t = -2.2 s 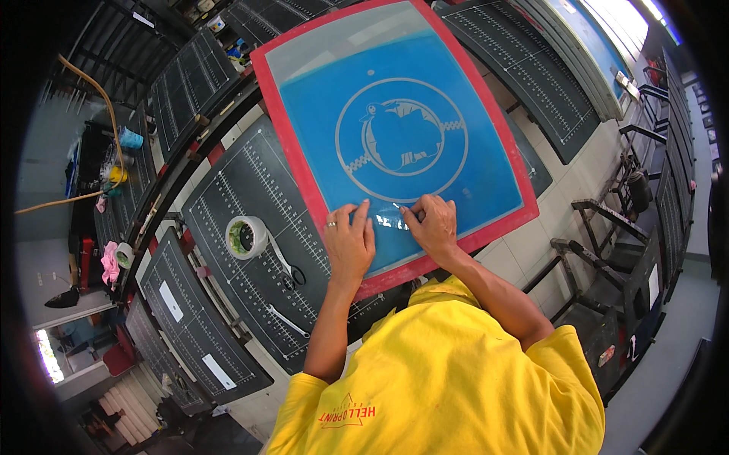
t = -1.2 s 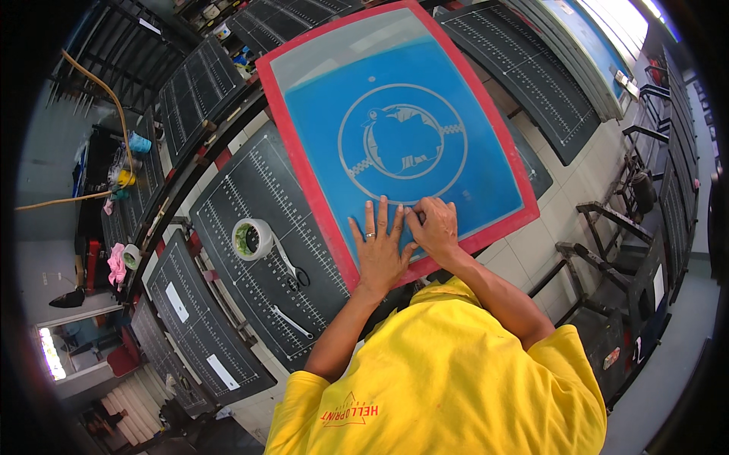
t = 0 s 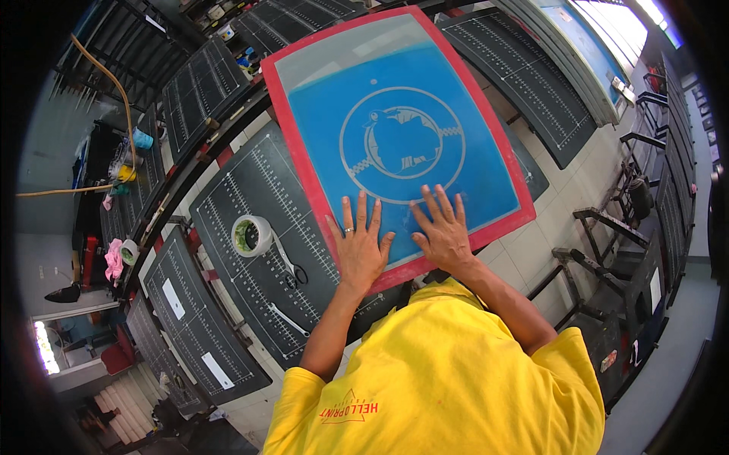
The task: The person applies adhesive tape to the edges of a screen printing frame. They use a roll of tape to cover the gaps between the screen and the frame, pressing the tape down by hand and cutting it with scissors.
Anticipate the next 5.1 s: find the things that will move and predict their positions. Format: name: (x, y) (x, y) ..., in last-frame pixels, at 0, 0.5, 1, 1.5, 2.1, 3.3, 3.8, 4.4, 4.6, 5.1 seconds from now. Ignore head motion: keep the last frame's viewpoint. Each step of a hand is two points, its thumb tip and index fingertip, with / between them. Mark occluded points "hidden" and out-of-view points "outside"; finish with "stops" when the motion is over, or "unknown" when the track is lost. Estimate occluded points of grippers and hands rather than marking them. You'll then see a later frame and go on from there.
roll of clear tape with green core: (252, 235) (252, 235) (252, 235) (252, 235) (252, 235) (252, 228) (348, 253) (370, 259) (372, 259) (406, 284)
left hand: (391, 231)/(377, 202) (390, 230)/(373, 200) (411, 253)/(401, 218) (419, 255)/(407, 219) (422, 240)/(406, 209) (268, 243)/(260, 241) (368, 274)/(358, 263) (388, 282)/(376, 273) (391, 283)/(377, 276) (408, 314)/(388, 294)
right hand: (412, 233)/(415, 205) (413, 234)/(416, 205) (424, 256)/(419, 237) (447, 244)/(444, 233) (451, 240)/(451, 229) (448, 238)/(443, 230) (378, 261)/(364, 245) (398, 271)/(395, 262) (398, 270)/(399, 260) (422, 256)/(425, 251)

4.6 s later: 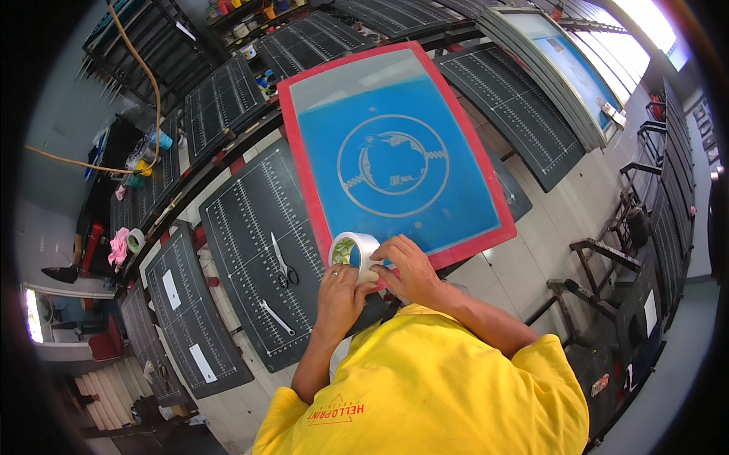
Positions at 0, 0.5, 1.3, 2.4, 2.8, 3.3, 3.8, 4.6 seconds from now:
roll of clear tape with green core: (353, 257) (383, 282) (299, 356) (254, 231) stops
short piece of clear tape: hidden hidden (567, 399) (540, 260) (421, 220) (398, 125) (379, 94) (375, 98)
left hand: (371, 284)/(359, 277) (384, 313)/(367, 293) (369, 425)/(324, 417) (272, 233)/(259, 230) (425, 254)/(423, 199) (381, 154)/(383, 156) (362, 113)/(355, 120) (365, 115)/(355, 124)
right hand: (377, 271)/(378, 260) (401, 261)/(404, 256) (579, 397)/(581, 404) (554, 256)/(565, 257) (464, 222)/(467, 215) (427, 134)/(430, 123) (394, 106)/(399, 99) (392, 111)/(398, 110)

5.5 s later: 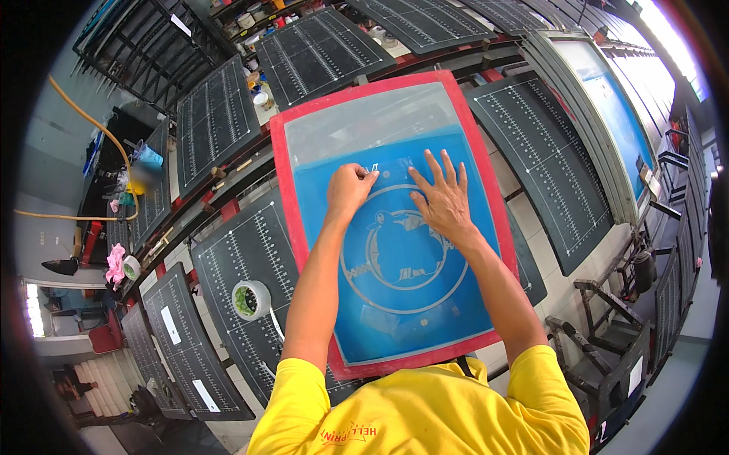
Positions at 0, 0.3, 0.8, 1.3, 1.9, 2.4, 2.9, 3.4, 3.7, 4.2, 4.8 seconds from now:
screen printing frame with blue mesh and round logo: (395, 222) (395, 222) (395, 222) (395, 222) (395, 222) (395, 222) (396, 222) (402, 220) (397, 209) (283, 128) (351, 217)
short piece of clear tape: (391, 172) (392, 171) (383, 174) (376, 177) (379, 177) (382, 177) (382, 177) hidden hidden hidden hidden
left hand: (376, 174)/(364, 180) (375, 172)/(363, 181) (371, 170)/(362, 181) (371, 169)/(361, 182) (371, 183)/(370, 167) (364, 198)/(355, 173) (292, 248)/(282, 233) (308, 292)/(318, 291) (291, 272)/(305, 268) (366, 229)/(399, 231) (314, 339)/(341, 320)
right hand: (413, 194)/(415, 170) (409, 179)/(414, 154) (382, 191)/(398, 161) (369, 192)/(386, 162) (385, 189)/(391, 162) (387, 185)/(391, 159) (322, 232)/(323, 203) (515, 237)/(512, 247) (540, 231)/(518, 241) (489, 215)/(460, 213) (504, 181)/(486, 191)

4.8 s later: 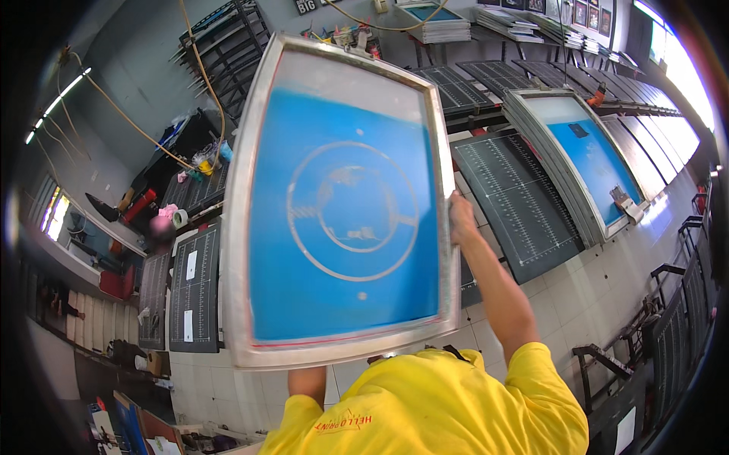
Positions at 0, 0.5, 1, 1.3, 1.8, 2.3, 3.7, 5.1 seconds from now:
screen printing frame with blue mesh and round logo: (347, 205) (397, 238) (397, 225) (398, 227) (399, 231) (409, 248) (405, 245) (402, 245)
roll of clear tape with green core: (264, 246) (264, 246) (264, 246) (264, 246) (264, 246) (264, 246) (264, 246) (357, 314)
left hand: (294, 280)/(320, 277) (321, 291)/(324, 290) (322, 270)/(325, 271) (322, 270)/(325, 271) (326, 274)/(326, 275) (332, 301)/(336, 299) (291, 275)/(283, 270) (351, 337)/(347, 328)
right hand: (455, 191)/(443, 200) (470, 194)/(469, 208) (464, 183)/(465, 192) (464, 185)/(464, 194) (471, 198)/(473, 200) (491, 229)/(491, 228) (490, 225)/(489, 220) (369, 324)/(363, 306)

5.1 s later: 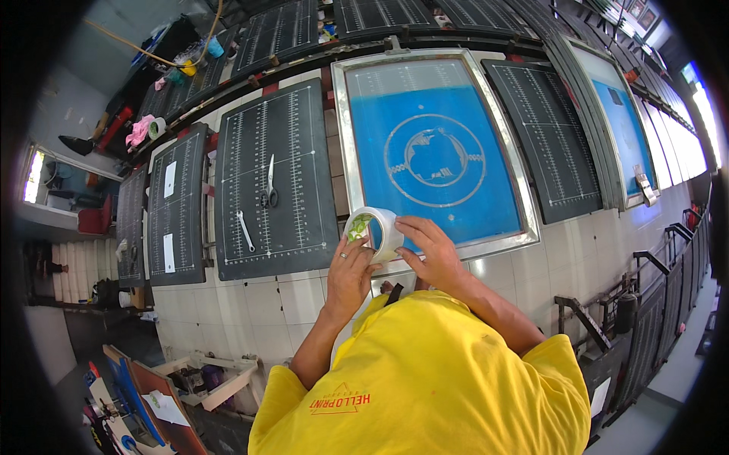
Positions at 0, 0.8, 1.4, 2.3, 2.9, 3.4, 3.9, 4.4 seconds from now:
roll of clear tape with green core: (372, 233) (391, 288) (345, 274) (347, 275) (351, 283) (343, 290) (344, 289) (349, 289)
long strip of clear tape: hidden (433, 277) (454, 258) (449, 261) (448, 267) stops
left hand: (374, 264)/(372, 253) (399, 308)/(391, 284) (362, 276)/(348, 266) (363, 277)/(347, 277) (363, 282)/(346, 285) stops
right hand: (402, 250)/(398, 227) (450, 270)/(453, 266) (527, 236)/(530, 237) (535, 239)/(538, 241) (531, 244)/(535, 245) (527, 248)/(530, 252) stops

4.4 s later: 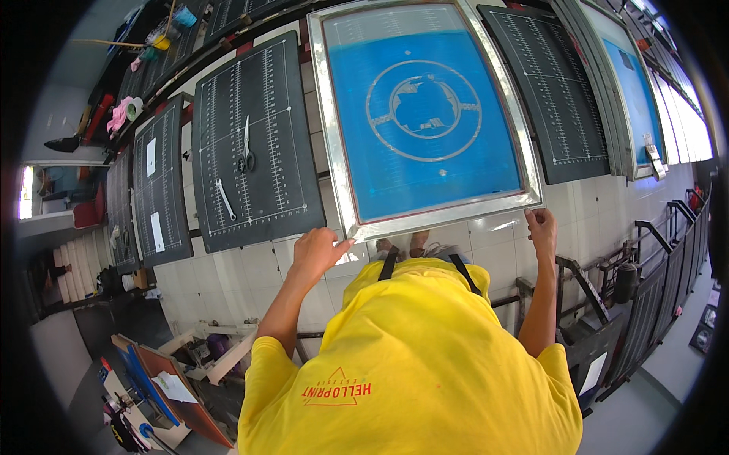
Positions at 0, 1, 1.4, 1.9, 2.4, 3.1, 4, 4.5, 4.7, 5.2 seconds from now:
black-handled scissors: (246, 149) (247, 146) (269, 153) (281, 154) (335, 181) (382, 289) (372, 285) (392, 289) (490, 240) (564, 148)
long strip of clear tape: (441, 231) (445, 229) (466, 222) (420, 227) (436, 222) (438, 230) (440, 236) (444, 231) stops
left hand: (353, 243)/(333, 248) (363, 240)/(357, 220) (366, 239)/(351, 239) (374, 236)/(356, 232) (365, 236)/(346, 239) (356, 242)/(339, 241) (356, 239)/(339, 242) (355, 243)/(337, 243) stops
right hand: (527, 210)/(530, 216) (252, 188)/(251, 176) (271, 174)/(276, 161) (289, 160)/(288, 148) (339, 195)/(337, 186) (394, 306)/(392, 297) (378, 300)/(377, 289) (417, 306)/(414, 289) (494, 245)/(487, 232) (569, 162)/(574, 154)

